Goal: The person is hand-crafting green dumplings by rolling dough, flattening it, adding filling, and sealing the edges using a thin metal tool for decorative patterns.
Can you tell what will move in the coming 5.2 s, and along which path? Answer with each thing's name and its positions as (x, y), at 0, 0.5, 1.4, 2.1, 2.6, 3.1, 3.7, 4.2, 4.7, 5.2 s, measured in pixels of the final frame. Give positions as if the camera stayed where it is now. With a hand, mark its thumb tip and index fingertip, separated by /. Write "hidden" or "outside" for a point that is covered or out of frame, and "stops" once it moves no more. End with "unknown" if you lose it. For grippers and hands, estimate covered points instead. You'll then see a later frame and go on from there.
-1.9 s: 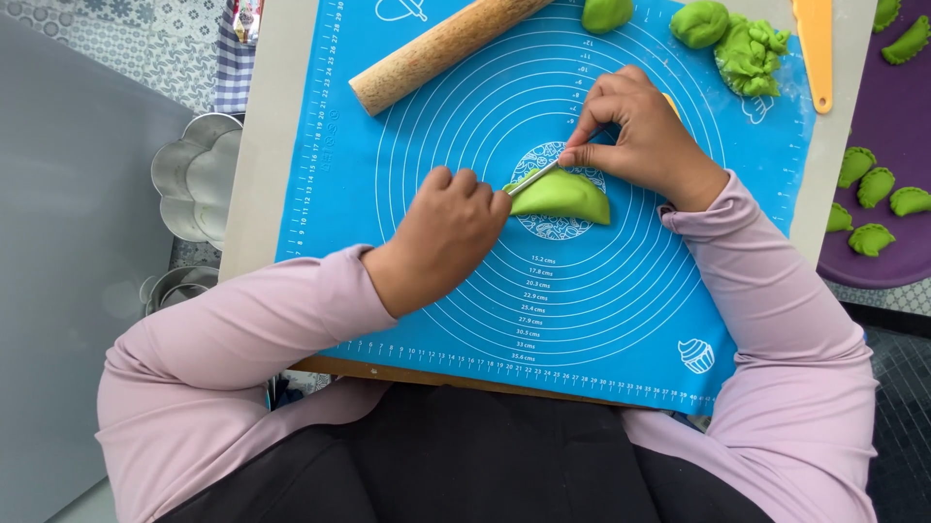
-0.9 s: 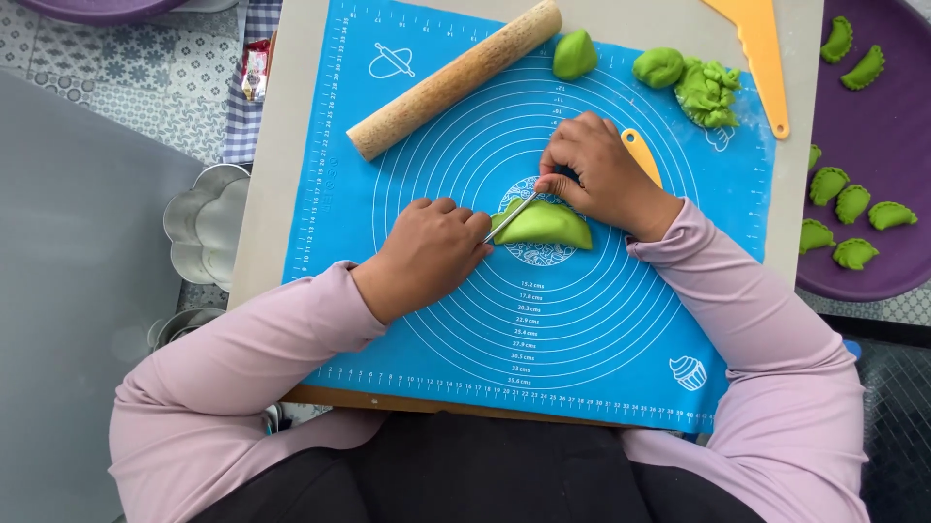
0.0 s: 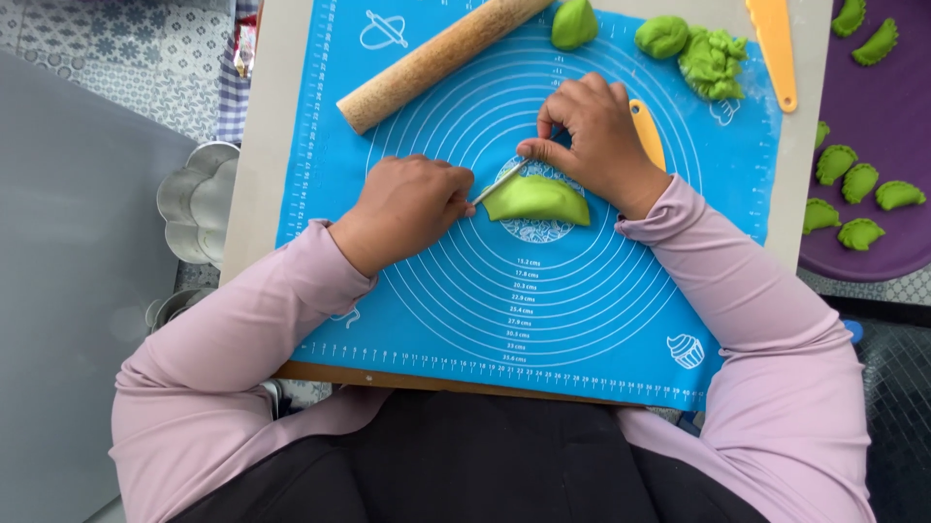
thin metal rod: (499, 182) (502, 174) (532, 106) (536, 86) (533, 92) stops
left hand: (475, 206)/(450, 208) (471, 192)/(456, 198) (502, 247)/(475, 152) (514, 263)/(502, 166) (527, 284)/(508, 166) (520, 270)/(491, 189) (520, 278)/(491, 199) (521, 280)/(498, 207) (525, 286)/(497, 224) (521, 282)/(501, 215)
right hand: (513, 151)/(549, 140) (525, 157)/(540, 144) (599, 63)/(601, 76) (607, 56)/(605, 69) (603, 60)/(601, 71) stops

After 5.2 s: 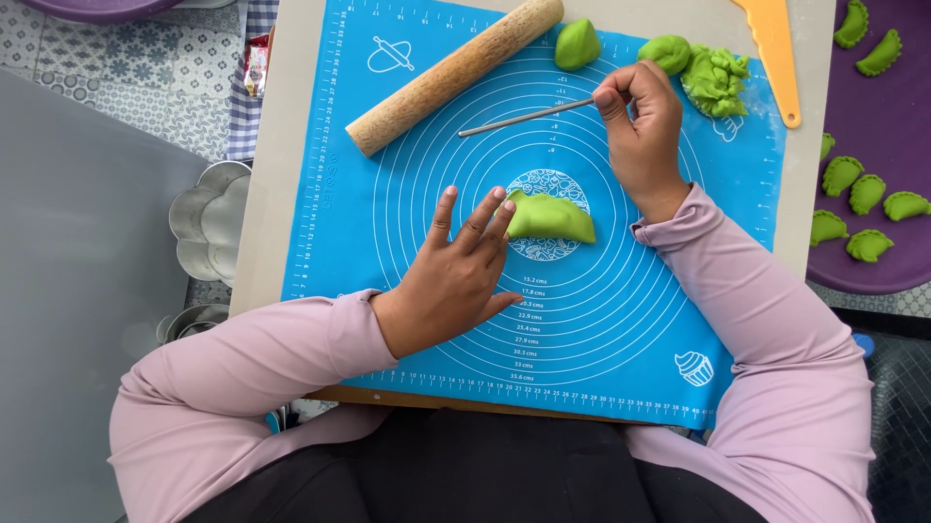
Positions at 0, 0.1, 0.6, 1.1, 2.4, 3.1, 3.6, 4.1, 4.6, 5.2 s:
thin metal rod: (532, 116) (532, 115) (533, 117) (527, 126) (532, 197) (534, 191) (549, 171) (550, 163) (553, 162) (550, 152)
left hand: (525, 302)/(505, 236) (524, 302)/(506, 237) (529, 297)/(508, 212) (530, 270)/(509, 208) (489, 198)/(487, 198) (484, 189)/(481, 191) (503, 168)/(501, 165) (508, 160)/(509, 151) (502, 148)/(504, 145) (495, 138)/(502, 131)
right hand: (598, 85)/(597, 97) (597, 85)/(598, 98) (597, 87)/(598, 97) (594, 95)/(597, 104) (567, 174)/(588, 180) (567, 186)/(578, 182) (589, 169)/(597, 167) (601, 172)/(603, 171) (603, 172)/(604, 175) (618, 163)/(621, 173)

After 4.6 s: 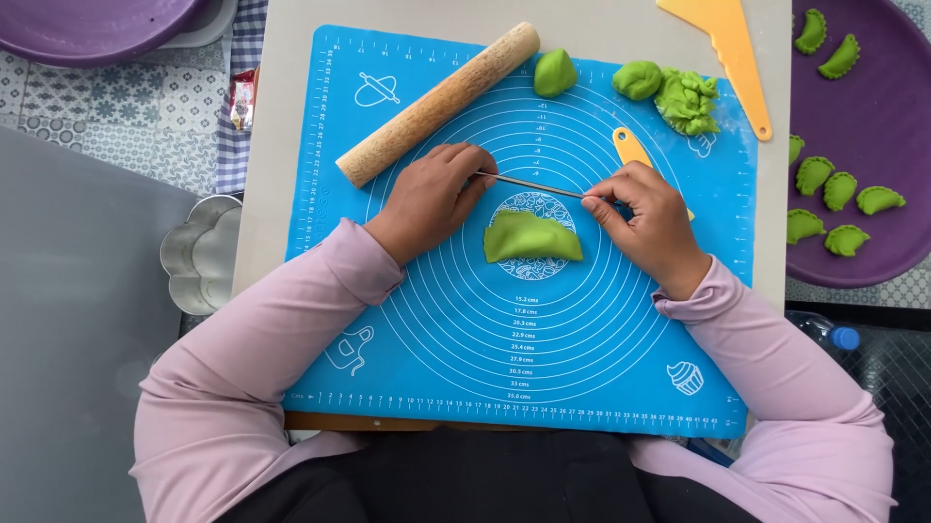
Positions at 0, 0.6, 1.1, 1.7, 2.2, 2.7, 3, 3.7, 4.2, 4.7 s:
thin metal rod: (538, 186) (535, 176) (539, 186) (540, 217) (543, 220) (547, 215) (548, 212) (550, 214) stops
left hand: (489, 175)/(491, 172) (482, 166)/(488, 160) (481, 175)/(481, 172) (481, 207)/(481, 206) (478, 206)/(485, 210) (474, 213)/(487, 209) (478, 208)/(484, 203) (497, 199)/(509, 189) (495, 218)/(511, 197) (490, 233)/(514, 187)
right hand: (587, 193)/(588, 195) (600, 184)/(604, 193) (603, 190)/(610, 192) (595, 219)/(601, 220) (593, 227)/(603, 234) (597, 215)/(606, 218) (590, 215)/(598, 214) (600, 238)/(601, 238) (593, 244)/(601, 247) (592, 236)/(601, 239)

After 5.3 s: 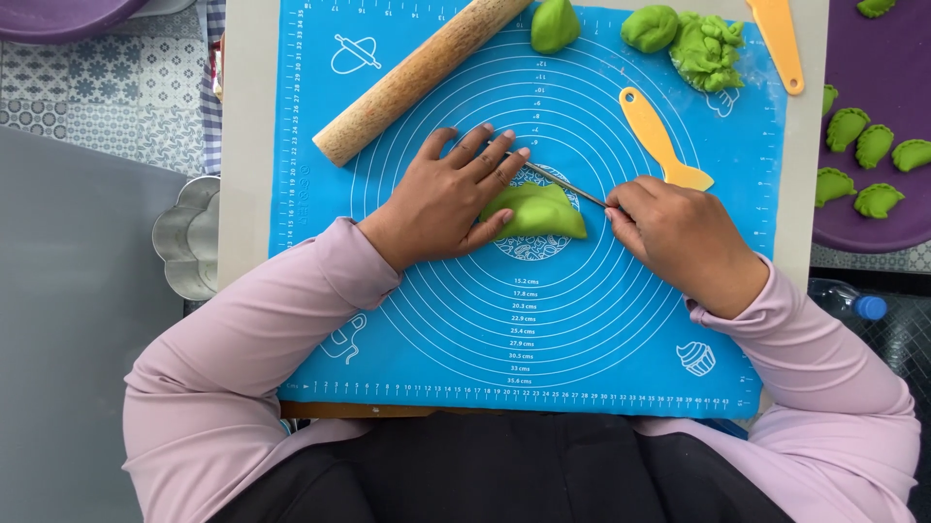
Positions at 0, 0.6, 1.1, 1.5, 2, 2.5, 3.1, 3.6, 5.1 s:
thin metal rod: (561, 183) (564, 204) (562, 212) (577, 203) (580, 190) (570, 199) (581, 193) (578, 217) (583, 204)
left hand: (510, 209)/(529, 153) (524, 231)/(551, 171) (521, 217)/(549, 167) (551, 202)/(584, 140) (545, 177)/(574, 136) (547, 202)/(559, 145) (543, 226)/(565, 135) (535, 249)/(587, 159) (547, 251)/(571, 159)
right hand: (607, 210)/(612, 205) (613, 244)/(610, 246) (609, 262)/(597, 263) (596, 270)/(583, 251) (595, 255)/(597, 227) (591, 264)/(610, 253) (611, 239)/(626, 239) (585, 282)/(597, 285) (620, 240)/(631, 249)

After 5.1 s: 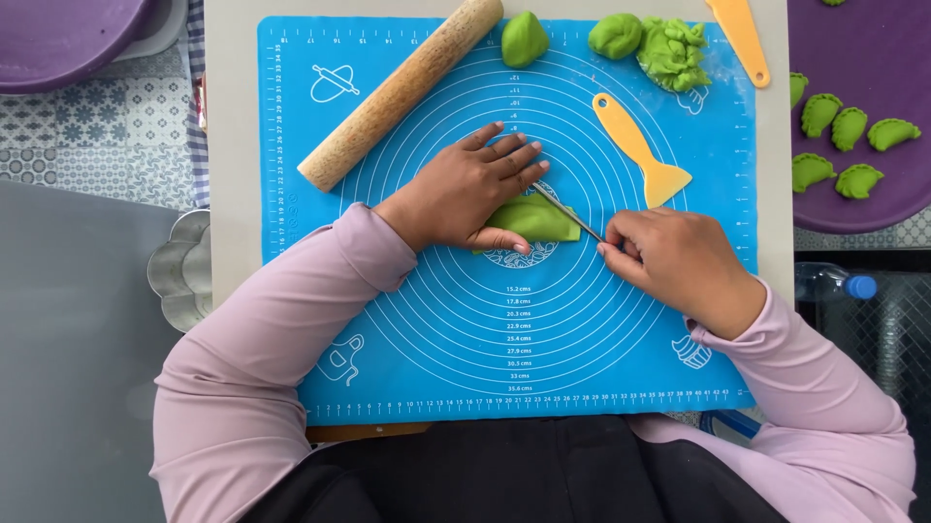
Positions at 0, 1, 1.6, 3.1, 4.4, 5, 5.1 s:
thin metal rod: (566, 211) (557, 210) (547, 178) (547, 194) (515, 196) stops
left hand: (534, 260)/(550, 168) (523, 263)/(521, 185) (516, 260)/(514, 181) (515, 271)/(510, 162) (513, 293)/(498, 151) (517, 295)/(489, 170) (520, 290)/(488, 166)
right hand: (605, 242)/(617, 251) (600, 218)/(608, 219) (598, 206)/(607, 196) (598, 200)/(605, 198) (551, 180)/(561, 170) (551, 184)/(559, 179) (552, 180)/(561, 179)

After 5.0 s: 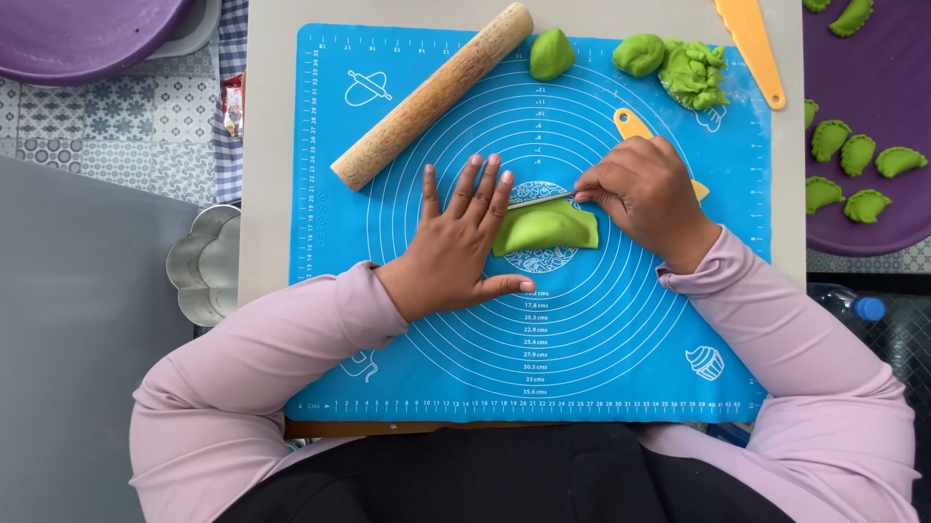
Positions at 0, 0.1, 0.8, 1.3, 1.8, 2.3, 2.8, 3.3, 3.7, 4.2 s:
thin metal rod: (541, 200) (542, 199) (543, 126) stops
large folded green dumpling: (544, 227) (544, 227) (544, 227) (538, 227) (549, 200) (617, 133) (630, 132) (607, 146) (527, 166) (512, 224)
left hand: (538, 295)/(514, 175) (541, 290)/(513, 171) (513, 233)/(488, 117) (504, 226)/(490, 116) (502, 228)/(495, 119) (535, 261)/(529, 159) (570, 403)/(594, 311) (569, 377)/(565, 346) (541, 222)/(508, 185) (519, 214)/(529, 203)
right hand: (572, 191)/(580, 186) (573, 187)/(582, 186) (569, 201)/(570, 178) (532, 253)/(524, 223) (561, 199)/(555, 175) (654, 115)/(631, 112) (677, 122)/(653, 118) (647, 131)/(631, 130) (533, 175)/(538, 153) (563, 160)/(540, 156)

